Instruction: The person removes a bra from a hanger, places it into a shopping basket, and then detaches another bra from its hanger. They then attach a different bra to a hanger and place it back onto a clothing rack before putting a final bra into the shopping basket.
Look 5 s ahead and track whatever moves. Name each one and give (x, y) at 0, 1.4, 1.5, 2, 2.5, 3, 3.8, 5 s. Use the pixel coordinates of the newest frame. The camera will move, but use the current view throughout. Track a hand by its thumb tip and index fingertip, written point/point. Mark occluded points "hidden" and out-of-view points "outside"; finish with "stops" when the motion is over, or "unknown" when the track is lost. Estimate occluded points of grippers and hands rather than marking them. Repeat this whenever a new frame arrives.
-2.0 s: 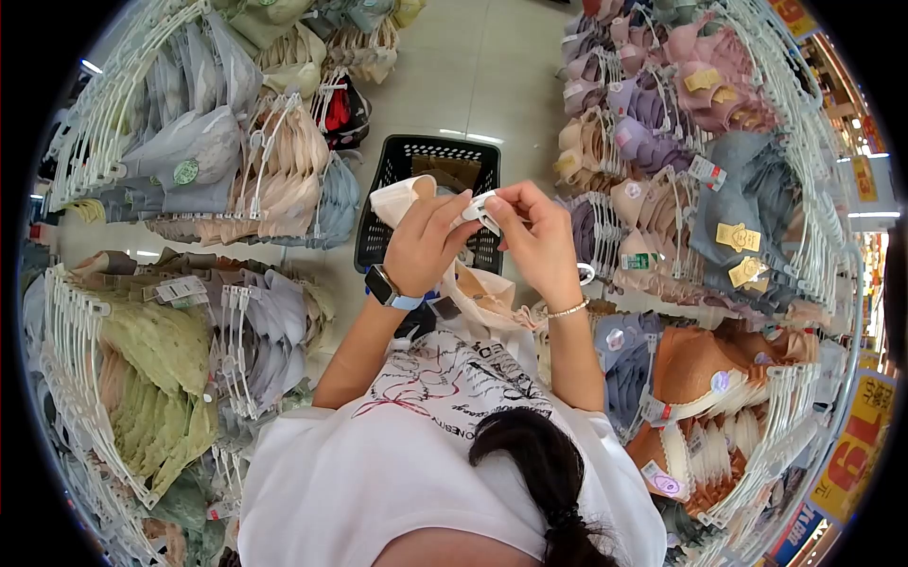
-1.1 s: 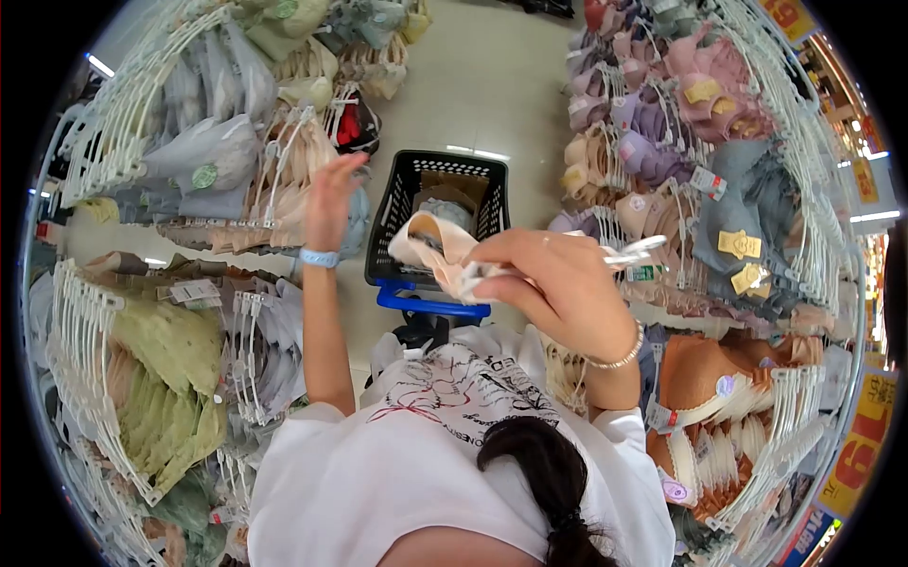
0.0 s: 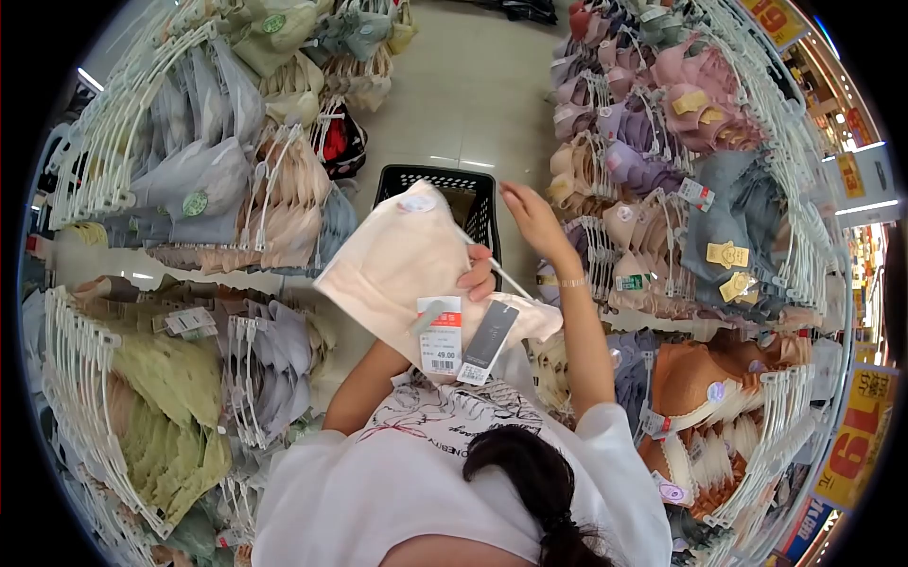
peach bra on a white hanger: (418, 276) (446, 249) (439, 268) (427, 284) stops
brown paper bag: (432, 220) (432, 220) (432, 220) (435, 247) (441, 264) (444, 270) (437, 267) (432, 228)
left hand: (437, 246)/(491, 254) (368, 246)/(373, 246) (376, 243)/(380, 244) (398, 250)/(399, 253) (399, 246)/(401, 248) (403, 250)/(404, 251) (405, 267)/(402, 268) (426, 219)/(432, 227)
right hand: (511, 192)/(509, 194) (450, 246)/(442, 243) (442, 258)/(435, 256) (430, 290)/(429, 288) (425, 280)/(424, 280) (426, 280)/(424, 280) (427, 281)/(427, 282) (465, 243)/(459, 226)

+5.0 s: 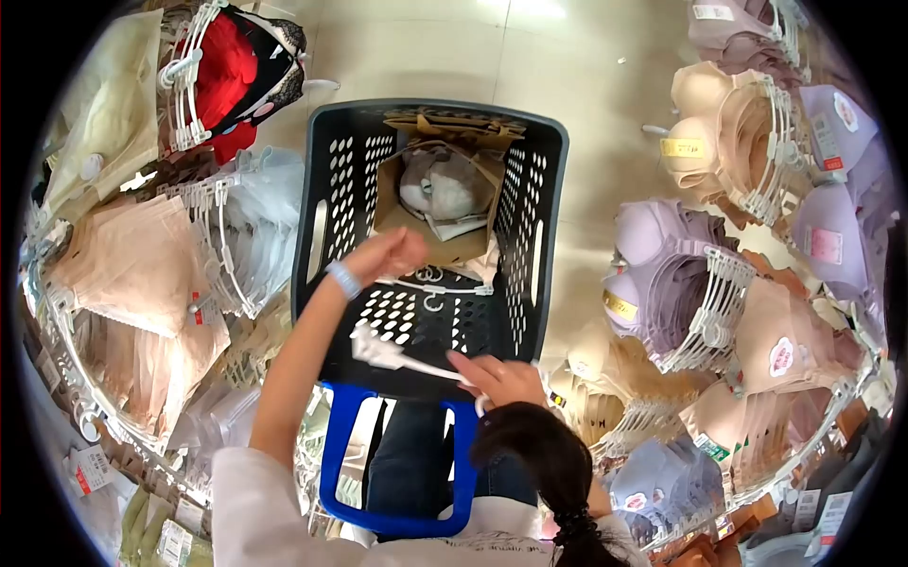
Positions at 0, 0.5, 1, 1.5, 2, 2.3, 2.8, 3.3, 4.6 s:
pale gray-green bra: (454, 189) (474, 207) (359, 521) (353, 563) outside outside outside outside outside
white plastic clip hanger: (423, 366) (622, 381) outside outside outside hidden outside outside outside
left hand: (405, 233)/(420, 242) (468, 237)/(465, 218) outside outside outside outside outside outside outside
right hand: (464, 384)/(450, 355) (598, 414)/(602, 412) outside outside outside outside outside outside outside

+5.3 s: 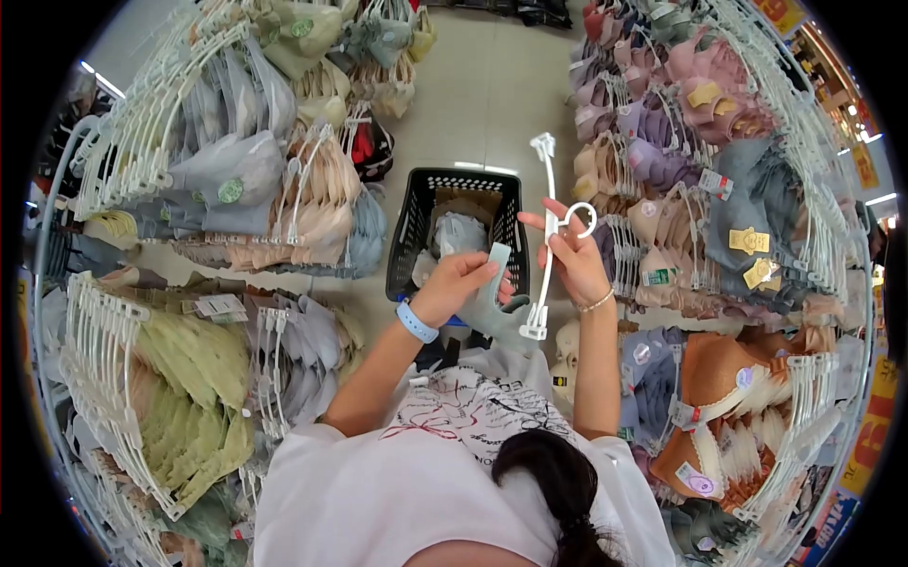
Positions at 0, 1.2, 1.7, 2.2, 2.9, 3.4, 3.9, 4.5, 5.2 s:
pale gray-green bra: (492, 309) (507, 312) (504, 308) (505, 319) (505, 325) (506, 331) (516, 296) (539, 310) (517, 315)
white plastic clip hanger: (550, 227) (455, 223) (460, 214) (471, 165) (481, 183) (497, 196) (474, 184) (572, 191) (542, 294)
left hand: (495, 269)/(508, 277) (504, 259)/(513, 259) (512, 255)/(519, 254) (520, 276)/(525, 282) (522, 281)/(524, 284) (527, 288)/(519, 268) (495, 278)/(486, 253) (459, 283)/(464, 274) (464, 285)/(471, 261)
right hand: (550, 237)/(546, 202) (549, 246)/(536, 243) (538, 269)/(529, 270) (546, 243)/(535, 244) (536, 248)/(525, 253) (530, 260)/(524, 266) (534, 263)/(529, 260) (638, 292)/(625, 281) (593, 332)/(587, 319)

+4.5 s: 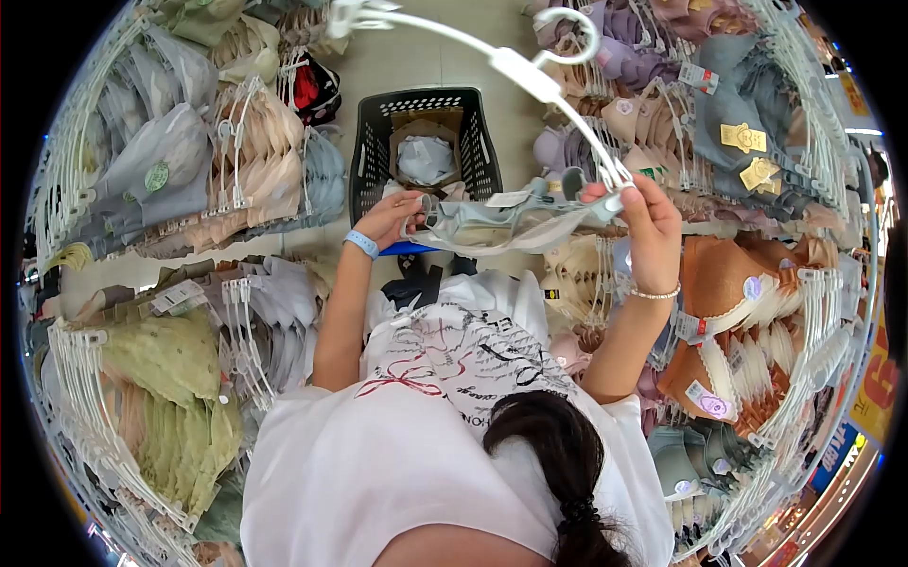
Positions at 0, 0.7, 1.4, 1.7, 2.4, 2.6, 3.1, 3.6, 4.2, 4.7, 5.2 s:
pale gray-green bra: (511, 221) (484, 230) (432, 197) (416, 182) (408, 181) (407, 188) (406, 178) (408, 147) (485, 95) (530, 91) (558, 92)
white plastic clip hanger: (525, 75) (510, 202) (522, 215) (492, 225) (498, 205) (497, 190) (499, 194) (497, 151) (537, 81) (579, 57) (597, 75)
left hand: (419, 205)/(424, 195) (410, 205)/(416, 176) (421, 209)/(423, 156) (423, 214)/(425, 154) (432, 203)/(439, 178) (436, 194)/(448, 193) (435, 194)/(440, 205) (442, 136)/(435, 131) (497, 90)/(490, 84) (510, 73)/(508, 76) (542, 70)/(537, 73)
right hand: (625, 188)/(608, 175) (577, 240)/(569, 226) (495, 212)/(486, 178) (451, 215)/(444, 191) (454, 210)/(443, 189) (458, 189)/(448, 165) (464, 167)/(474, 144) (458, 148)/(460, 120) (508, 84)/(502, 58) (550, 50)/(549, 45) (570, 61)/(570, 60)

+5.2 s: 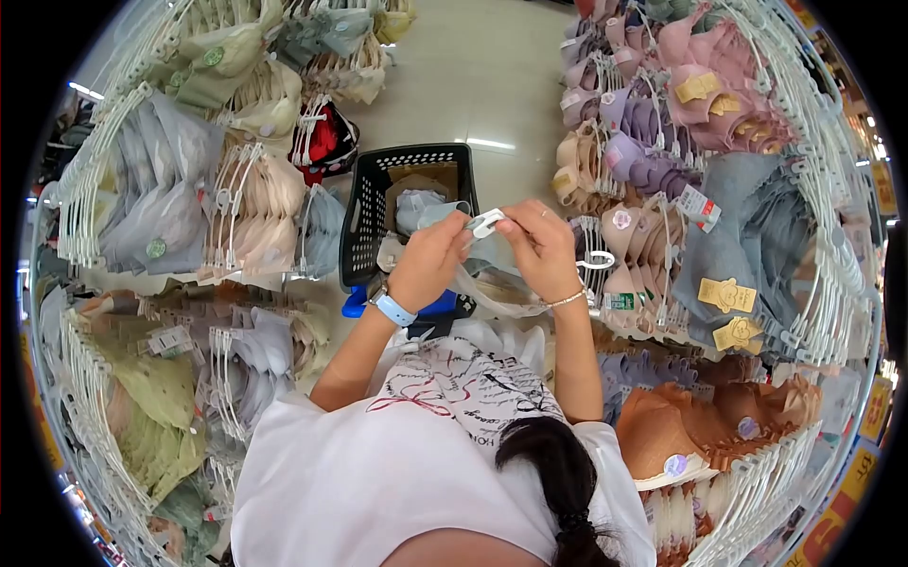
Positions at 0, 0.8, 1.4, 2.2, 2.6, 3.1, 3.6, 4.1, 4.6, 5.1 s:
pale gray-green bra: (480, 262) (418, 218) (434, 137) (434, 60) (451, 44) (388, 13) (361, 12) (343, 25) stops
white plastic clip hanger: (532, 241) (451, 157) (427, 63) outside outside outside outside outside outside hidden
left hand: (469, 234)/(466, 234) (382, 174)/(381, 164) (344, 83)/(360, 93) (423, 26)/(432, 16) (413, 16)/(421, 7) (342, 14)/(334, 8) outside (446, 47)/(443, 54) (527, 60)/(523, 63) (508, 145)/(505, 146)
right hand: (501, 225)/(505, 219) (389, 156)/(388, 151) (474, 49)/(478, 55) outside outside outside outside outside outside (396, 25)/(395, 27)

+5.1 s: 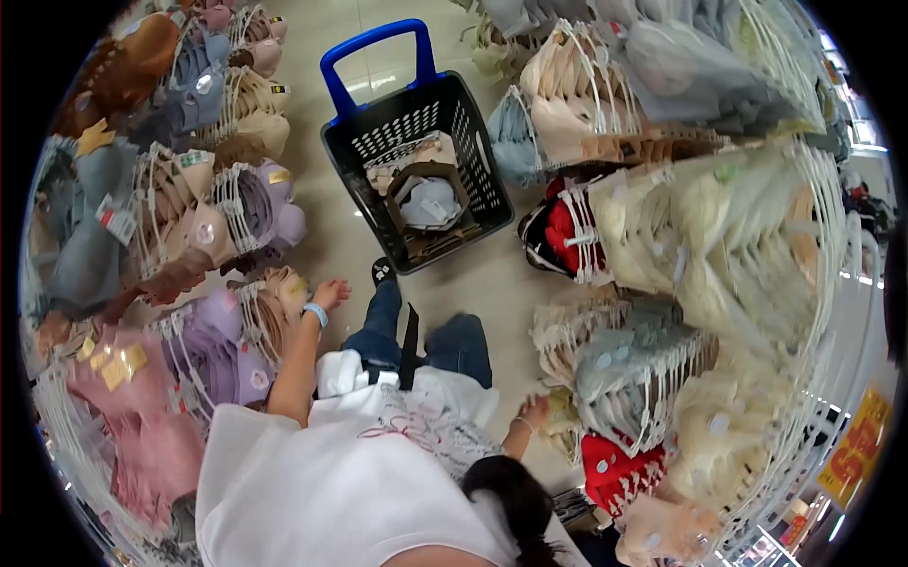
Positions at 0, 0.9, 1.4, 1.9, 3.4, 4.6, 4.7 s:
white plastic clip hanger: hidden hidden hidden (454, 174) (495, 217) (536, 178) (541, 188)
pale lavender-white bra: (428, 203) (428, 203) (428, 203) (428, 203) (441, 172) (444, 217) (445, 220)
brown paper bag: (427, 200) (427, 200) (425, 193) (427, 205) (440, 146) hidden hidden
left hand: (342, 278)/(347, 281) (406, 185)/(398, 165) (417, 195)/(426, 190) (405, 182)/(408, 177) (424, 197)/(434, 189) (461, 207)/(459, 200) (444, 198)/(449, 199)
right hand: (543, 398)/(544, 397) (450, 201)/(452, 201) (446, 182)/(444, 187) (460, 191)/(467, 191) (477, 241)/(465, 246) (461, 251)/(481, 260) (466, 247)/(488, 262)

